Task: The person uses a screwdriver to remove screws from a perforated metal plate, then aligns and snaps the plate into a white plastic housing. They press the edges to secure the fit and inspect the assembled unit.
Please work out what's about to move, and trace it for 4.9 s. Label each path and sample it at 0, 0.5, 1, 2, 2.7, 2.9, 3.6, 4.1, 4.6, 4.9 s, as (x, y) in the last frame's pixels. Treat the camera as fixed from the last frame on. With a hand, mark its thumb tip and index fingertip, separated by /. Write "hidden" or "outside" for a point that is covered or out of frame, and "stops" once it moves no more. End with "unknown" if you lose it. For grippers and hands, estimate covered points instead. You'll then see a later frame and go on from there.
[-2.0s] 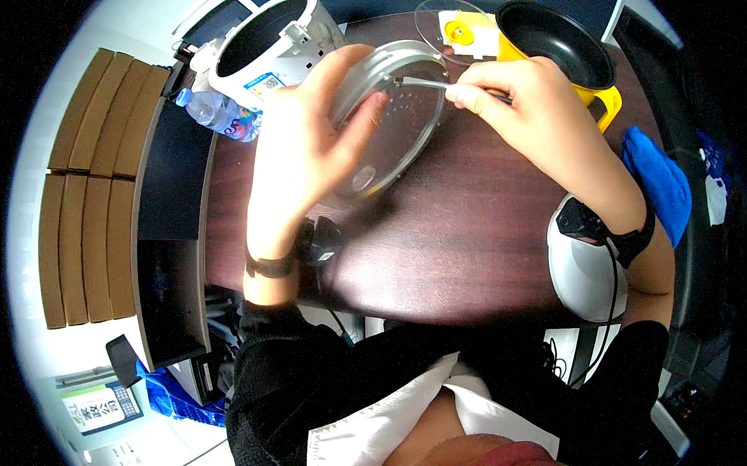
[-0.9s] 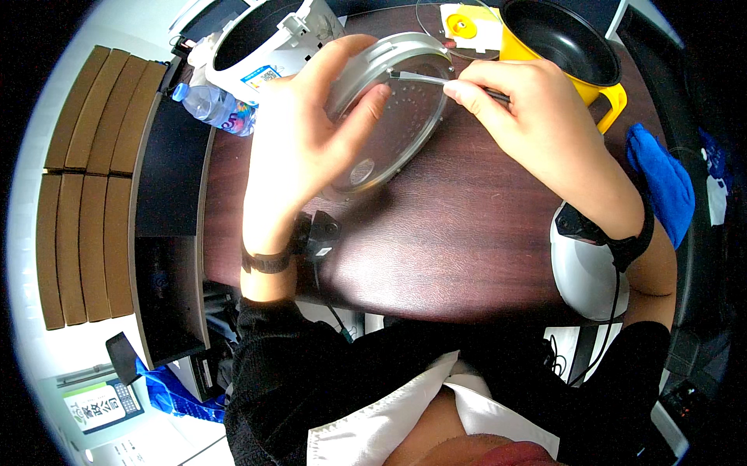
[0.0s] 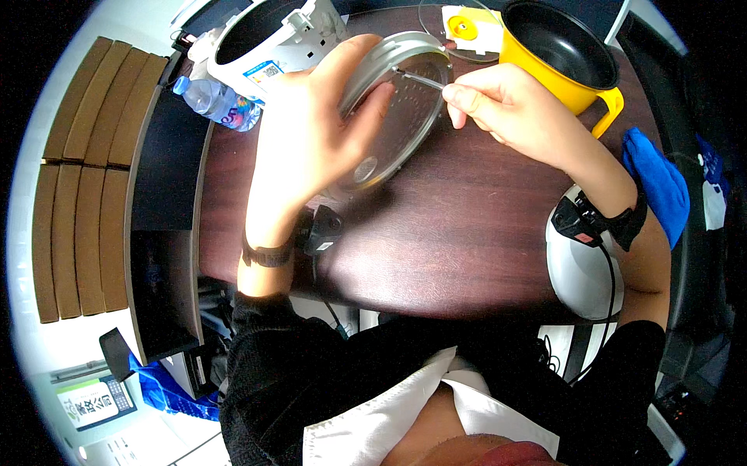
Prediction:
white lid with perforated metal plate: (392, 112) (385, 104) (378, 108) (371, 93) (375, 91) (374, 91) (362, 93) (356, 111) (380, 103) (386, 103)
gray-handled flathead screwdriver: (465, 96) (480, 67) (493, 44) (501, 62) (499, 61) (505, 64) (484, 59) (497, 65) (501, 66) (473, 80)
left hand: (381, 88)/(377, 47) (375, 79)/(358, 43) (367, 70)/(331, 60) (350, 78)/(342, 19) (360, 77)/(338, 44) (353, 80)/(335, 41) (333, 75)/(321, 35) (363, 74)/(349, 27) (363, 97)/(345, 72) (385, 84)/(362, 76)
right hand: (439, 96)/(457, 127) (462, 71)/(470, 95) (483, 42)/(459, 35) (490, 48)/(469, 19) (489, 42)/(465, 26) (485, 55)/(463, 39) (475, 59)/(453, 57) (459, 80)/(459, 41) (468, 68)/(470, 51) (464, 84)/(474, 84)

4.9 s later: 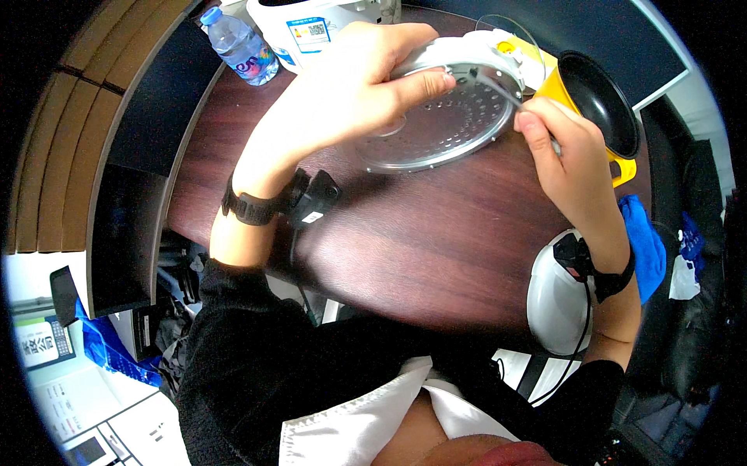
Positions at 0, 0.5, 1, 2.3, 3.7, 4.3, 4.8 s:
gray-handled flathead screwdriver: (529, 114) (528, 122) (550, 119) (565, 98) (536, 125) (529, 126) (509, 133)
left hand: (451, 87)/(423, 69) (452, 92)/(439, 56) (469, 89)/(472, 38) (453, 90)/(463, 28) (456, 84)/(453, 31) (462, 92)/(462, 37) (459, 85)/(459, 33)
right hand: (521, 115)/(526, 118) (522, 124)/(531, 132) (541, 121)/(563, 138) (558, 103)/(569, 98) (526, 122)/(535, 136) (520, 122)/(527, 145) (502, 118)/(509, 167)

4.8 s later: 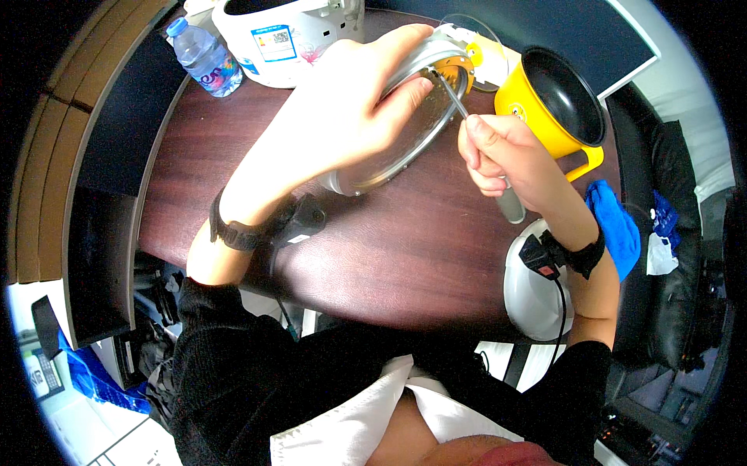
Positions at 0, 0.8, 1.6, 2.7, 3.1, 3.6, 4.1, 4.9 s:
gray-handled flathead screwdriver: (475, 130) (509, 119) (499, 127) (513, 124) (473, 144) (503, 123) (509, 117) (503, 119)
left hand: (423, 87)/(423, 35) (427, 95)/(429, 44) (432, 96)/(436, 41) (437, 95)/(445, 39) (432, 90)/(432, 36) (439, 94)/(421, 63) (437, 100)/(426, 49) (439, 94)/(427, 52)
right hand: (467, 117)/(476, 164) (496, 117)/(516, 136) (487, 129)/(506, 156) (496, 121)/(518, 140) (467, 123)/(473, 177) (490, 123)/(510, 143) (492, 114)/(519, 136) (488, 118)/(513, 137)

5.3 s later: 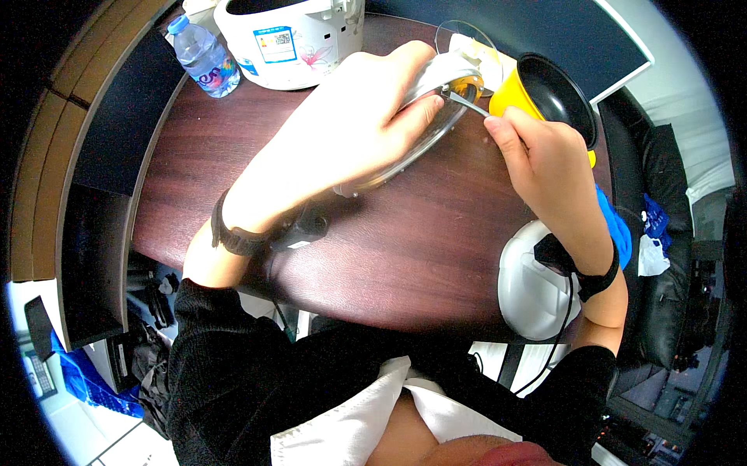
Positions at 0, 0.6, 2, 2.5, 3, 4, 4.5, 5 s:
right hand: (485, 121)/(510, 142) (494, 122)/(523, 140) (482, 122)/(507, 146) (481, 125)/(510, 148) (487, 124)/(514, 150) (489, 136)/(511, 166) (483, 123)/(505, 147) (492, 122)/(516, 148)

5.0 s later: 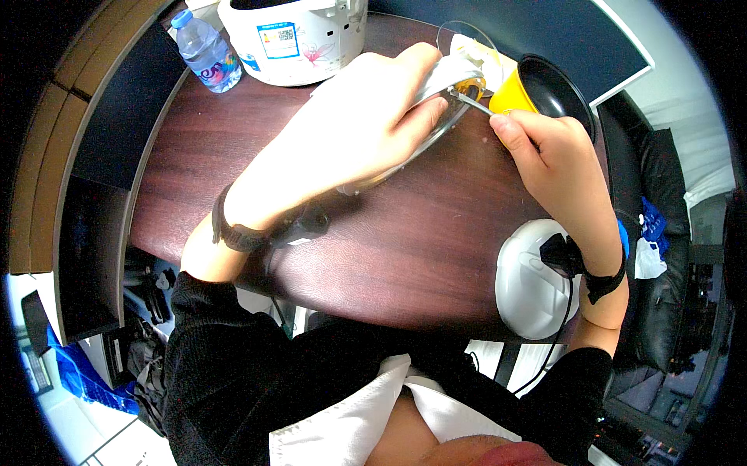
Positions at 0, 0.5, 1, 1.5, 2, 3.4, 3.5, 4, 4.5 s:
gray-handled flathead screwdriver: (507, 122) (483, 143) (497, 131) (505, 118) (523, 112) (519, 121) (515, 113) (537, 109) (478, 126)
left hand: (438, 110)/(434, 64) (439, 106)/(432, 58) (439, 98)/(426, 58) (439, 107)/(428, 53) (438, 114)/(435, 58) (442, 110)/(439, 56) (434, 106)/(426, 56) (436, 104)/(425, 53) (427, 100)/(416, 54)
right hand: (492, 121)/(515, 147) (471, 123)/(493, 176) (483, 131)/(505, 154) (485, 116)/(512, 137) (502, 106)/(531, 116) (493, 117)/(528, 135) (490, 110)/(526, 125) (497, 101)/(539, 113) (458, 115)/(490, 161)

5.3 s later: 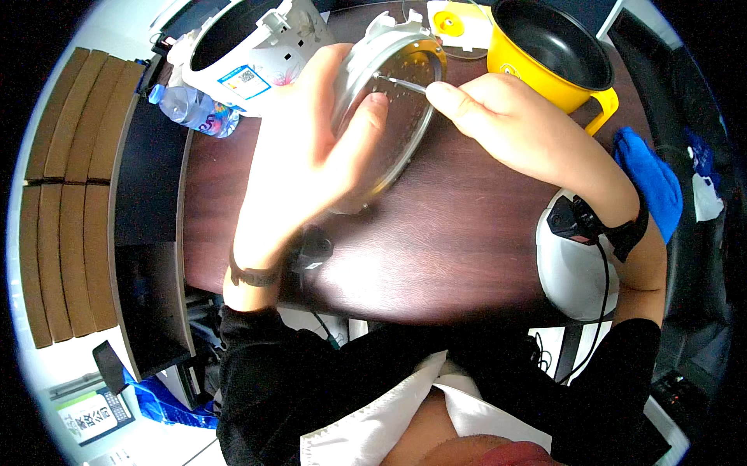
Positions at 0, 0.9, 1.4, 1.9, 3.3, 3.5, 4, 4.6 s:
gray-handled flathead screwdriver: (455, 103) (452, 131) (457, 102) (460, 103) (465, 106) (465, 104) (458, 99) (502, 102)
left hand: (386, 98)/(360, 58) (370, 96)/(356, 57) (375, 99)/(357, 58) (377, 103)/(360, 59) (374, 107)/(359, 57) (375, 108)/(358, 59) (372, 102)/(356, 55) (389, 115)/(372, 69)
right hand: (423, 92)/(463, 127) (420, 99)/(462, 162) (430, 96)/(461, 125) (432, 98)/(466, 127) (434, 107)/(478, 123) (427, 108)/(471, 130) (424, 98)/(463, 126) (454, 101)/(501, 103)

